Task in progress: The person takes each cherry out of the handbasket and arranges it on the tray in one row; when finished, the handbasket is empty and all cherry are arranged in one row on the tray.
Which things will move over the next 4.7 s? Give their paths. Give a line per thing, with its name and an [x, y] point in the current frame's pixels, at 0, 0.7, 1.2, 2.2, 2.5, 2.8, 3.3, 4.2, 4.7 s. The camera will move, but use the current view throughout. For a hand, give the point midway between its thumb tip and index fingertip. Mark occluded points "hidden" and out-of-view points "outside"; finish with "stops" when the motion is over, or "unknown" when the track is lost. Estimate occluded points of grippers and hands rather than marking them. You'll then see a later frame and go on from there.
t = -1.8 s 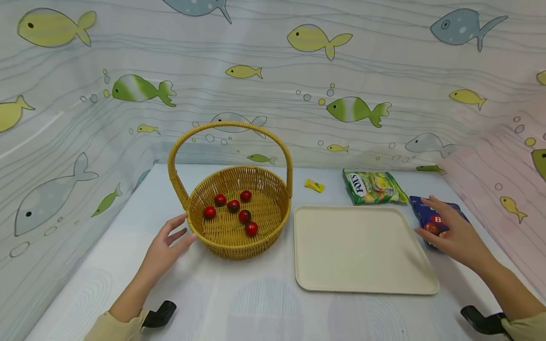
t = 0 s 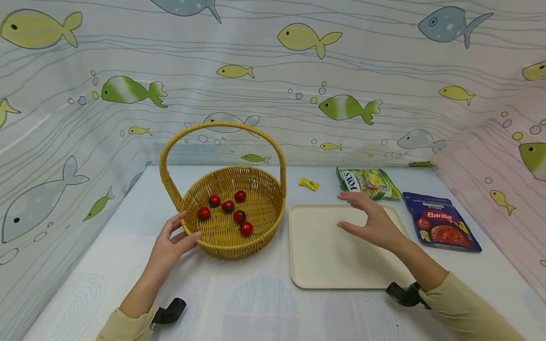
right hand: [334, 212] [304, 213] [284, 211] [239, 197] [230, 192] [221, 188] [219, 184] [233, 199] [230, 205]

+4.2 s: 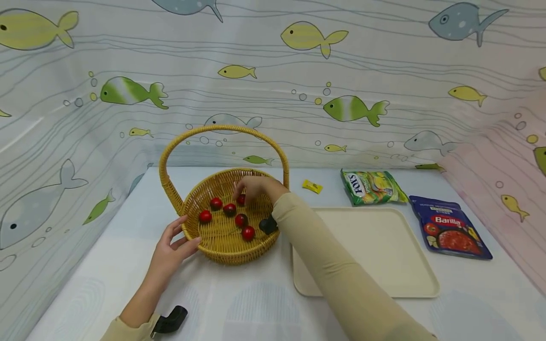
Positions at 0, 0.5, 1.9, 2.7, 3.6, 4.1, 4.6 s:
red cherry: [241, 200] [239, 206] [270, 237] [307, 236] [313, 233] stops
right hand: [235, 203] [232, 208] [262, 242] [300, 241] [304, 237] [305, 236] [307, 226]

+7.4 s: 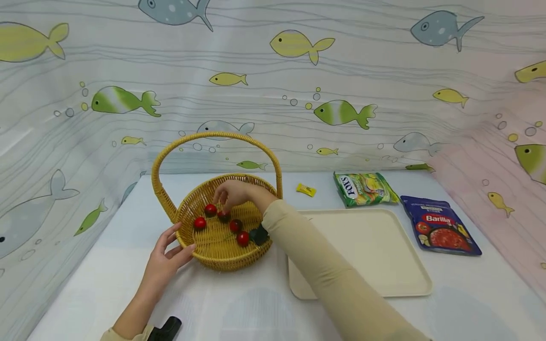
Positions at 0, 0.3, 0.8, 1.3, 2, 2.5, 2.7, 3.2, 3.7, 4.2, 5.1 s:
red cherry: [224, 216] [223, 216] [224, 217] [222, 208] [244, 208] [276, 219] [292, 222] [321, 230] [323, 235] stops
right hand: [211, 209] [214, 215] [219, 219] [215, 211] [240, 210] [273, 222] [289, 226] [318, 233] [322, 238] [321, 236] [312, 220]

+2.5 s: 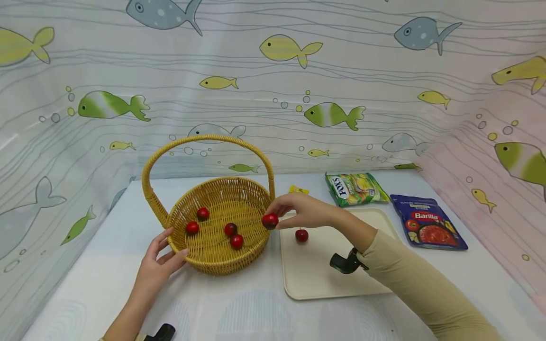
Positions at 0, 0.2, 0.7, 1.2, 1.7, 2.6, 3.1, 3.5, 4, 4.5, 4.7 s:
red cherry: [270, 221] [285, 223] [314, 230] [316, 235] stops
right hand: [266, 224] [282, 227] [311, 234] [315, 238] [314, 236] [305, 221] [285, 214] [271, 212] [246, 213] [223, 211] [216, 210]

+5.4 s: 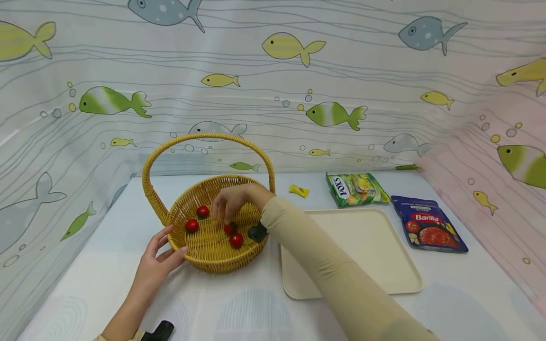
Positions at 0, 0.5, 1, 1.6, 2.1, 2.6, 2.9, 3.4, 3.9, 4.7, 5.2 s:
red cherry: [229, 228] [228, 229] [227, 228] [223, 218] [239, 225] [265, 232] [284, 230] [311, 229] [332, 230] [332, 235] [331, 235]
right hand: [215, 222] [221, 228] [221, 228] [215, 219] [232, 227] [258, 234] [278, 233] [308, 233] [329, 234] stops

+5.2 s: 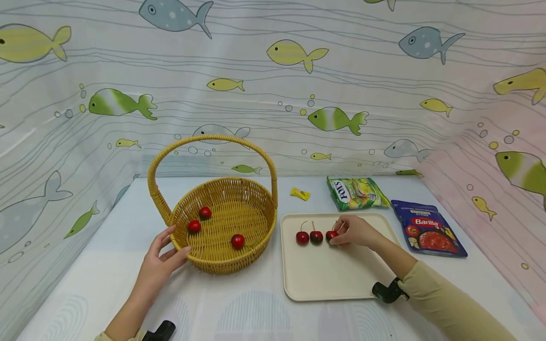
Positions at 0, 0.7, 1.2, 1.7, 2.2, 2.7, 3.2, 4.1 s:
right hand: [329, 238] [331, 239] [338, 232] [327, 214] [305, 206] [280, 203] [257, 205] [213, 205]

